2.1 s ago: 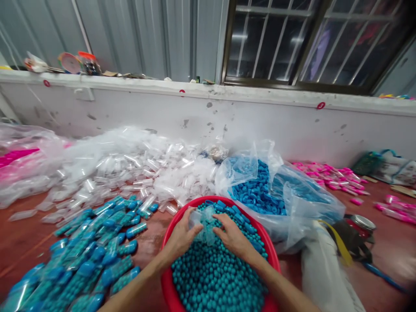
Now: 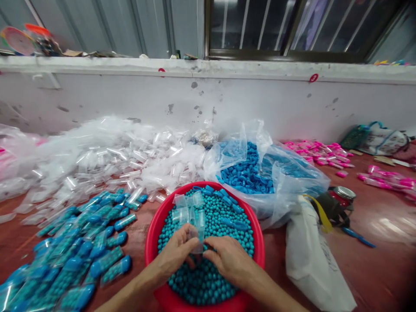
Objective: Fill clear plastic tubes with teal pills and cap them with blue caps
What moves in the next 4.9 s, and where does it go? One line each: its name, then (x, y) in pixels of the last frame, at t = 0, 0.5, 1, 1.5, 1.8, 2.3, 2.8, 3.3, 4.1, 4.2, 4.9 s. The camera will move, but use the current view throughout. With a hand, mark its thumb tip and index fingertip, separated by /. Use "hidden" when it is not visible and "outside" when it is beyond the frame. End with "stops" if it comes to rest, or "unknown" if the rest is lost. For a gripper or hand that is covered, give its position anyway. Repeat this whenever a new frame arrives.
blue cap: hidden hidden hidden (217, 226) (206, 227) (206, 229) (204, 227) (201, 229) (202, 228) (200, 227) (158, 252)
right hand: (206, 247)/(203, 250) (229, 225)/(225, 222) (224, 226)/(219, 227) (221, 230)/(219, 229) (217, 229)/(208, 223) (217, 232)/(206, 226) (209, 230)/(199, 227) (206, 234)/(201, 243) (205, 236)/(201, 215) (198, 255)/(199, 217) (194, 279)/(192, 225)

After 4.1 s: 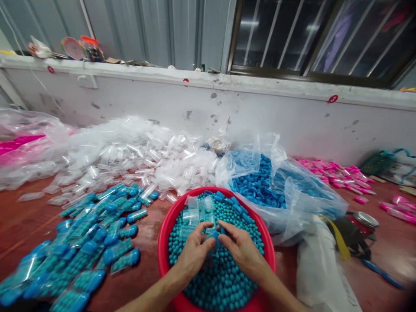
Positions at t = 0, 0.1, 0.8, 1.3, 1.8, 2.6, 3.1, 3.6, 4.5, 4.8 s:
clear plastic tube: (211, 240) (213, 241) (208, 249) (169, 257) (121, 268) stops
blue cap: (213, 231) (211, 230) (169, 248) (133, 264) stops
left hand: (217, 237)/(215, 226) (217, 236)/(215, 223) (217, 245)/(217, 241) (147, 220)/(145, 206) (206, 235)/(205, 221) (221, 239)/(219, 238) (213, 235)/(214, 233) (215, 235)/(214, 230) (212, 236)/(212, 228) (210, 235)/(210, 220)
right hand: (218, 239)/(214, 219) (210, 257)/(211, 220) (204, 281)/(205, 227) (212, 227)/(209, 213) (216, 232)/(216, 236) (229, 228)/(224, 223) (232, 221)/(229, 222) (217, 228)/(213, 232) (219, 229)/(216, 216) (202, 265)/(209, 220)

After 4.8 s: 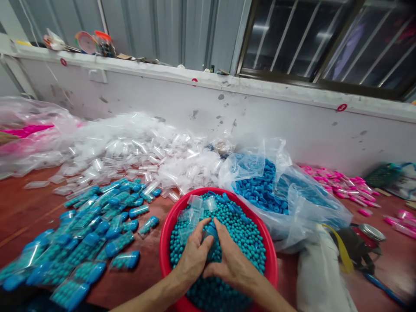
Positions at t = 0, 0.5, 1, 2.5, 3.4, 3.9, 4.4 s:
clear plastic tube: (212, 242) (212, 250) hidden (132, 218) stops
clear plastic tube: hidden hidden (188, 235) (212, 244) (208, 241) stops
left hand: (214, 235)/(213, 220) (213, 238)/(216, 233) (148, 216)/(149, 205) (224, 243)/(223, 240) (215, 233)/(211, 236) (213, 237)/(210, 227) (211, 235)/(209, 227)
right hand: (204, 266)/(212, 220) (199, 268)/(209, 228) (213, 231)/(208, 223) (241, 214)/(236, 213) (223, 236)/(219, 233) (217, 235)/(211, 243) (220, 237)/(214, 229)

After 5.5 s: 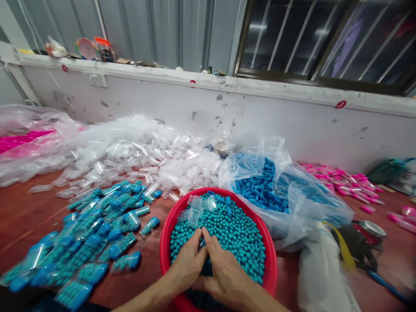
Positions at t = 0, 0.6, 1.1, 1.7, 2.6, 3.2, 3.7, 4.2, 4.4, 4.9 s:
clear plastic tube: (203, 247) (135, 241) stops
blue cap: (203, 240) (140, 231) stops
clear plastic tube: hidden hidden hidden (223, 235) (210, 235) (208, 236) (205, 235) (207, 238) (207, 240) (206, 244)
blue cap: hidden hidden hidden hidden (224, 219) (222, 233) (210, 223) (214, 225) (213, 227) (211, 231)
left hand: (209, 243)/(210, 242) (179, 227)/(185, 215) (209, 252)/(207, 254) (230, 234)/(227, 238) (218, 230)/(216, 233) (211, 235)/(209, 236) (211, 230)/(209, 220) (211, 234)/(210, 222) (211, 234)/(212, 222) (212, 230)/(211, 225)
right hand: (198, 280)/(203, 230) (205, 219)/(198, 215) (227, 216)/(221, 214) (229, 215)/(224, 206) (229, 224)/(223, 219) (225, 232)/(221, 234) (215, 223)/(210, 226) (220, 231)/(213, 223) (222, 232)/(212, 227) (220, 240)/(207, 234)

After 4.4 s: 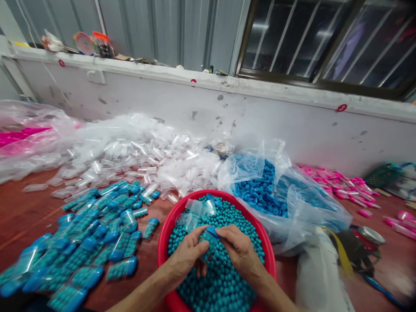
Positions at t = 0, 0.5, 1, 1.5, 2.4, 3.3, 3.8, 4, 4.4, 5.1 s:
clear plastic tube: (206, 245) (204, 249) (205, 253) (206, 255) (210, 250) (167, 248) (143, 247) stops
blue cap: (213, 232) (209, 237) (210, 241) (210, 247) (210, 238) (171, 238) (148, 237) stops
left hand: (210, 240)/(211, 226) (211, 237)/(210, 230) (214, 241)/(215, 238) (214, 250)/(214, 241) (215, 248)/(214, 230) (147, 221)/(147, 208) (205, 219)/(205, 211) (207, 229)/(205, 228) (213, 241)/(218, 230) (211, 234)/(213, 227)
right hand: (221, 239)/(211, 233) (219, 247)/(206, 240) (220, 246)/(210, 242) (217, 255)/(211, 260) (205, 288)/(213, 232) (221, 209)/(212, 200) (229, 224)/(220, 220) (223, 221)/(221, 216) (226, 220)/(223, 218) (239, 222)/(235, 222)

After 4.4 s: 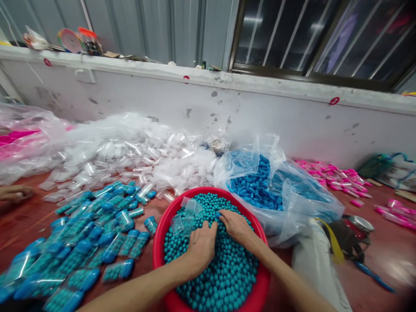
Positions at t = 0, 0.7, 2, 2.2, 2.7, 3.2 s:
clear plastic tube: hidden hidden (208, 235) (207, 238) (207, 239) (204, 243)
blue cap: hidden hidden (215, 223) (214, 226) (212, 228) (208, 233)
right hand: (221, 216)/(219, 215) (235, 218)/(231, 218) (221, 225)/(213, 219) (219, 227)/(213, 221) (218, 230)/(213, 231) (214, 238)/(209, 246)

